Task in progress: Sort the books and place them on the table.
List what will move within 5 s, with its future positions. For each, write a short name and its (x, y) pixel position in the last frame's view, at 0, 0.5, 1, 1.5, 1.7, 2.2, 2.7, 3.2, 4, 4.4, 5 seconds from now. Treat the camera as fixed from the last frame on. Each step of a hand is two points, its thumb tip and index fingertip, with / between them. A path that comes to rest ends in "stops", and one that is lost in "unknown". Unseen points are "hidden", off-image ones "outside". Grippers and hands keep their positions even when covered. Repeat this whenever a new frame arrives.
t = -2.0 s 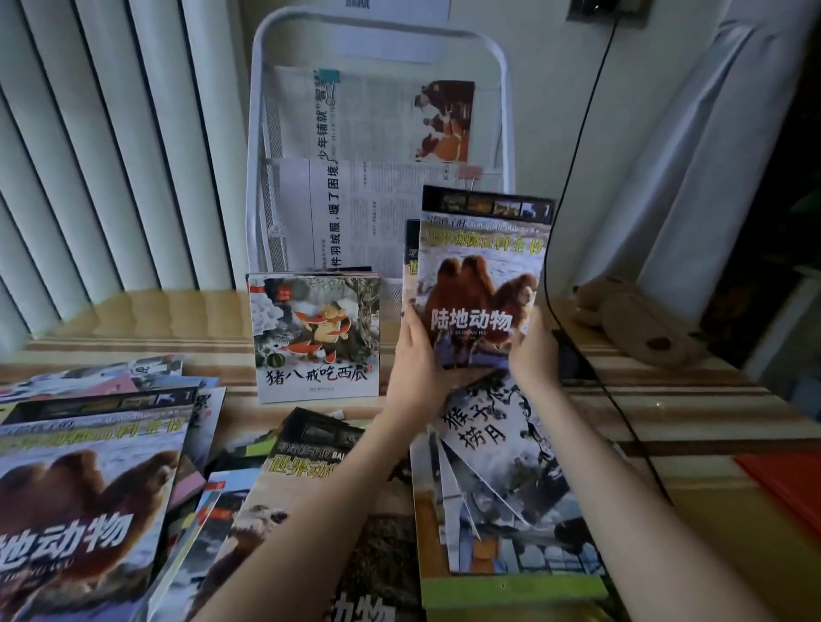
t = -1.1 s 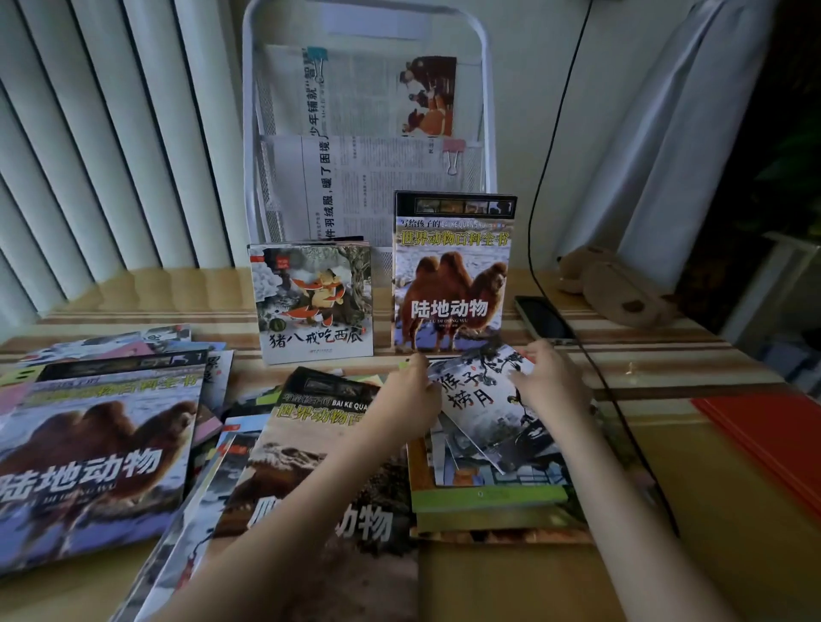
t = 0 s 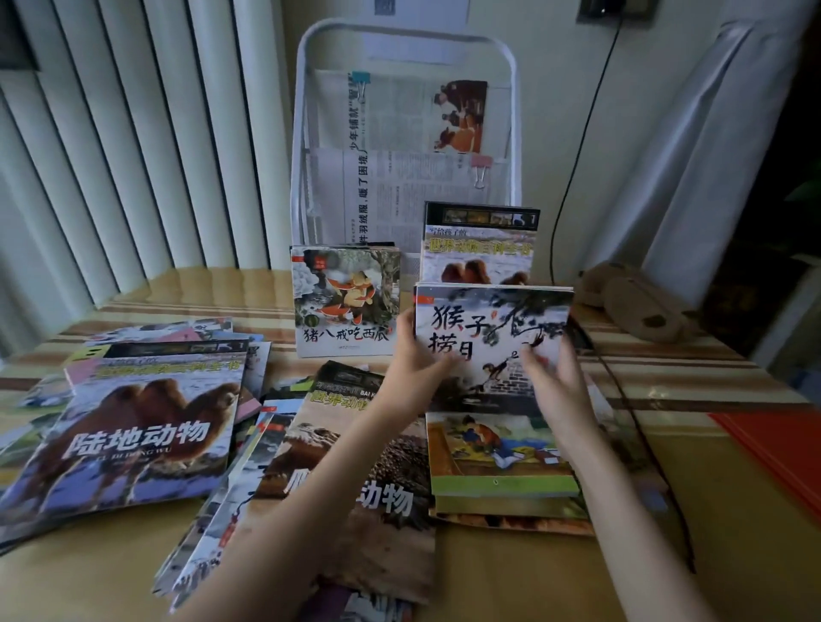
monkey and moon storybooks: (491, 346) (356, 284) (344, 299) stops
green idiom story book: (498, 446) (498, 446) (498, 446) (498, 446) (496, 426) (503, 423) (508, 412) (536, 395) (571, 426) (536, 430) (536, 430)
green insect world book: (507, 507) (507, 507) (507, 507) (507, 507) (507, 507) (507, 507) (507, 507) (499, 460) (394, 349) (476, 395) (501, 381)
lion cover carnivore book: hidden hidden hidden hidden hidden hidden hidden hidden (416, 357) (418, 364) (420, 375)
left hand: (459, 359)/(434, 314) (311, 309)/(292, 273) (316, 338)/(275, 300) (425, 370)/(424, 345) (446, 385)/(430, 366) (465, 390)/(442, 335) (480, 388)/(444, 336) (448, 359)/(453, 361) (408, 326)/(411, 328) (445, 329)/(447, 342) (447, 332)/(440, 340)
right hand: (518, 341)/(549, 318) (396, 292)/(421, 267) (380, 328)/(410, 287) (493, 348)/(512, 316) (527, 377)/(549, 371) (516, 392)/(537, 364) (515, 383)/(540, 340) (564, 388)/(582, 363) (582, 392)/(575, 361) (505, 356)/(516, 362) (534, 376)/(534, 360)

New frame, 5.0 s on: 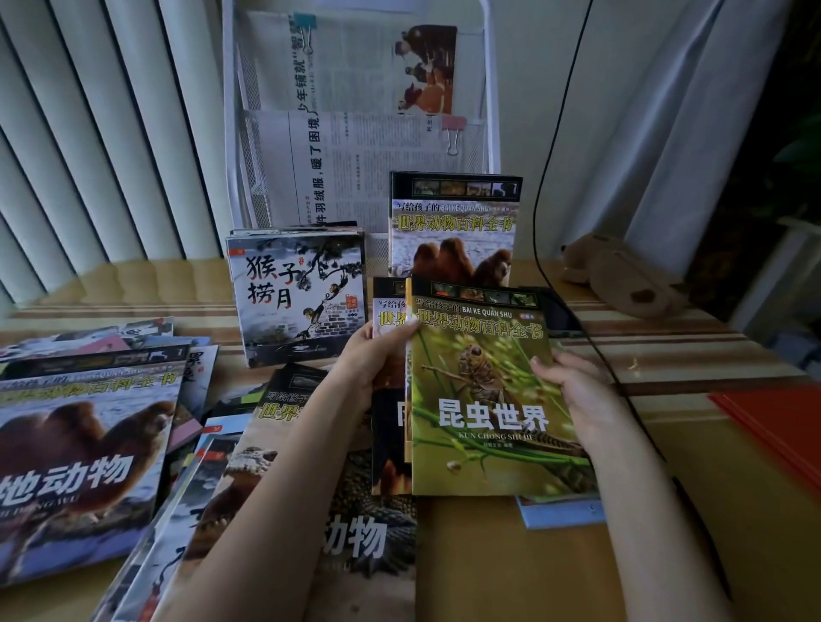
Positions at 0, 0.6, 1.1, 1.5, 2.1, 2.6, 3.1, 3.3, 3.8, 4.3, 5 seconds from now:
green idiom story book: (528, 430) (528, 430) (528, 430) (528, 430) (528, 430) (528, 430) (528, 430) (528, 430) (481, 275) hidden hidden
green insect world book: (490, 387) (520, 311) (462, 243) (396, 272) stops
yellow idiom chain book: hidden (390, 314) (374, 284) (411, 308) (554, 262) (513, 289) (547, 412) (545, 417) (577, 373) (567, 395) (544, 482)
lion cover carnivore book: (389, 391) (362, 411) (381, 376) (376, 398) (459, 218) (462, 236) (466, 266) stops
left hand: (423, 325)/(416, 334) (348, 301)/(353, 316) (335, 295)/(348, 313) (358, 296)/(356, 301) (395, 172)/(393, 212) (443, 257)/(440, 213) (524, 392)/(513, 382) (508, 371)/(479, 379) (548, 316)/(517, 294) (544, 360)/(495, 333) (484, 412)/(455, 349)
right hand: (524, 369)/(523, 351) (575, 296)/(570, 292) (504, 244)/(515, 238) (448, 266)/(440, 286) (553, 289)/(554, 281) (528, 304)/(546, 286) (561, 388)/(573, 370) (566, 388)/(585, 377) (585, 331)/(595, 319) (575, 344)/(588, 337) (530, 408)/(579, 370)

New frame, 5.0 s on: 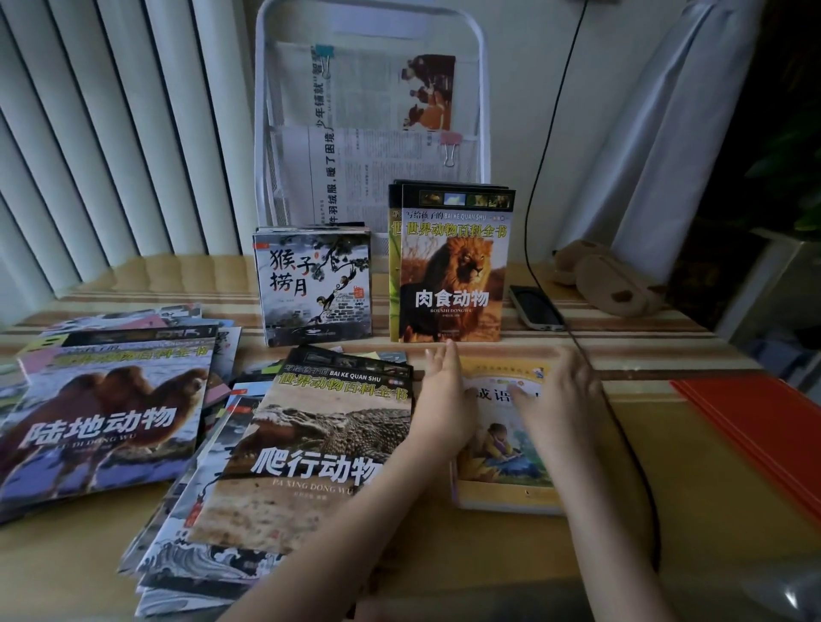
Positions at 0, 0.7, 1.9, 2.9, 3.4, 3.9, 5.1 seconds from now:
yellow idiom chain book: (511, 433) (528, 427) stops
crocodile cover reptile book: (314, 451) (358, 360) (448, 265) stops
Nuwa goddess storybooks: hidden (297, 472) (297, 472) (292, 468) (292, 327) (312, 347) (329, 337)
left hand: (467, 383)/(444, 331) (289, 342)/(286, 281) (331, 324)/(346, 276) (257, 407)/(260, 389) (264, 278)/(261, 275) (277, 343)/(267, 345) (323, 352)/(264, 296)
right hand: (507, 382)/(550, 351) (382, 363)/(423, 304) (455, 291)/(451, 275) (325, 412)/(354, 372) (357, 323)/(380, 295) (376, 364)/(386, 349) (355, 334)/(404, 300)

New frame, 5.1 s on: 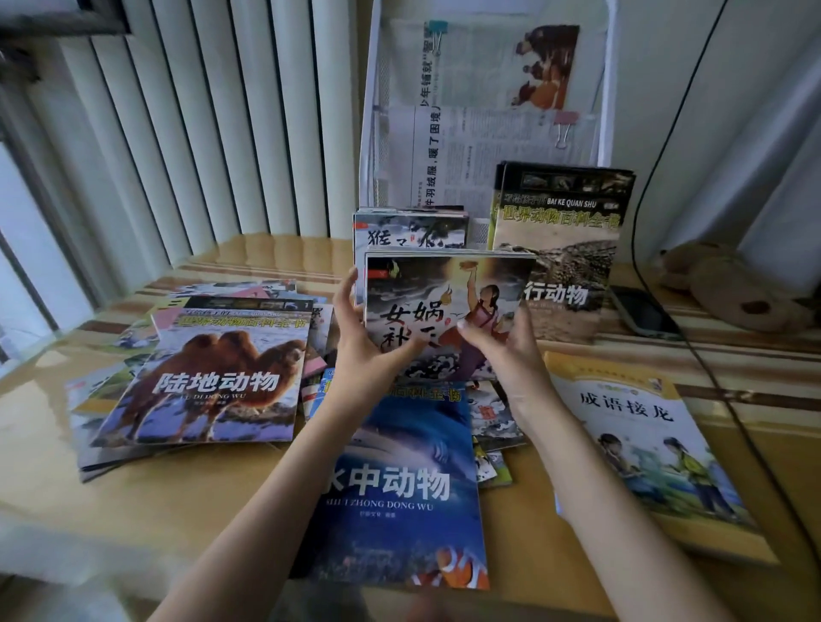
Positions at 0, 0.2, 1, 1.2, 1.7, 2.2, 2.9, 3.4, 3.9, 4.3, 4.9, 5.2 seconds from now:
Nuwa goddess storybooks: (444, 318) (441, 316) (409, 270) stops
blue shark cover book: (398, 485) (398, 485) (398, 485) (398, 485) (398, 485) (398, 485) (398, 451) (305, 372) (237, 361) (279, 279) (563, 258) (554, 257)
camel cover animal book: (216, 377) (216, 377) (216, 377) (216, 377) (216, 377) (216, 377) (216, 377) (216, 377) (245, 441) hidden hidden hidden
left hand: (424, 335)/(370, 272) (417, 340)/(392, 303) (385, 285)/(361, 275) (380, 289)/(349, 264) (376, 299)/(358, 284) (350, 308)/(347, 270) (353, 384)/(331, 341) (247, 309)/(243, 295) (174, 334)/(157, 348) (196, 273)/(193, 287) (491, 295)/(477, 247) (488, 321)/(472, 265)
right hand: (458, 320)/(506, 289) (464, 328)/(501, 294) (433, 287)/(469, 251) (454, 281)/(455, 264) (386, 332)/(405, 323) (418, 319)/(424, 312) (438, 387)/(447, 372) (370, 379)/(373, 372) (280, 373)/(303, 371) (345, 293)/(360, 284) (595, 296)/(615, 284) (566, 328)/(612, 296)

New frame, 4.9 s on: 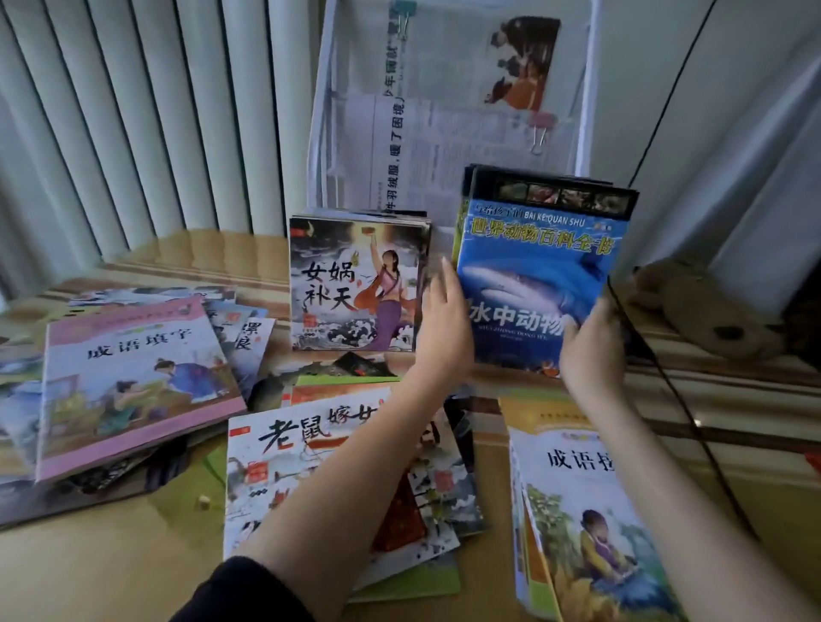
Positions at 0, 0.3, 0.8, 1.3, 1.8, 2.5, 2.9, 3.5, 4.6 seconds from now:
mouse wedding storybooks: (340, 487) (340, 487) (340, 487) (369, 479) (395, 448) (374, 368) (362, 356) (362, 285) (356, 288)
Da Yu flood storybook: hidden hidden hidden hidden hidden (375, 482) (375, 482) (375, 482) (418, 416)
left hand: (455, 314)/(442, 259) (452, 343)/(437, 279) (387, 365)/(387, 363) (304, 441)/(272, 376) (306, 398)/(302, 357) (295, 345)/(303, 323) (331, 381)/(300, 317) (303, 338)/(294, 261) (336, 359)/(332, 345)
right hand: (569, 320)/(590, 306) (536, 351)/(587, 318) (475, 363)/(477, 363) (394, 433)/(436, 376) (439, 414)/(471, 384) (435, 353)/(443, 332) (414, 368)/(439, 326) (412, 332)/(433, 288) (426, 361)/(423, 339)

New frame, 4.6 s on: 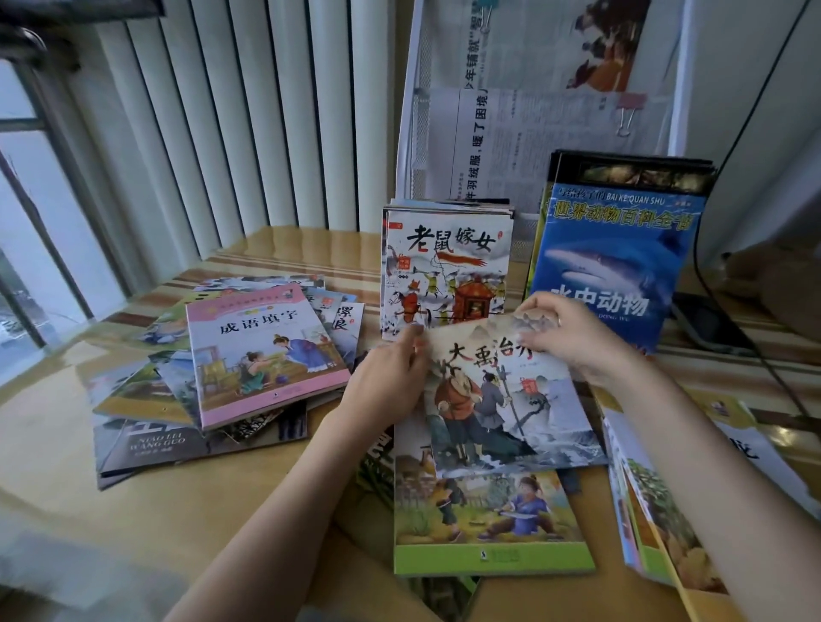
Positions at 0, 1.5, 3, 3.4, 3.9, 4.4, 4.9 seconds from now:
Da Yu flood storybook: (503, 395) (445, 271) stops
pink idiom puzzle book: (266, 353) (266, 353) (496, 436) (483, 449) (691, 408) (785, 502) (731, 488)
green insect world book: (385, 494) (385, 494) (385, 494) (385, 494) (385, 494) (385, 494) (454, 454)
left hand: (429, 337)/(422, 326) (427, 340)/(425, 332) (496, 370)/(480, 382) (451, 389)/(411, 382) (629, 345)/(599, 343) (534, 380)/(498, 329) (433, 387)/(412, 335)
right hand: (512, 342)/(511, 320) (465, 307)/(442, 264) (512, 405)/(510, 399) (511, 421)/(522, 396) (731, 371)/(764, 322) (611, 409)/(629, 355) (483, 401)/(522, 346)

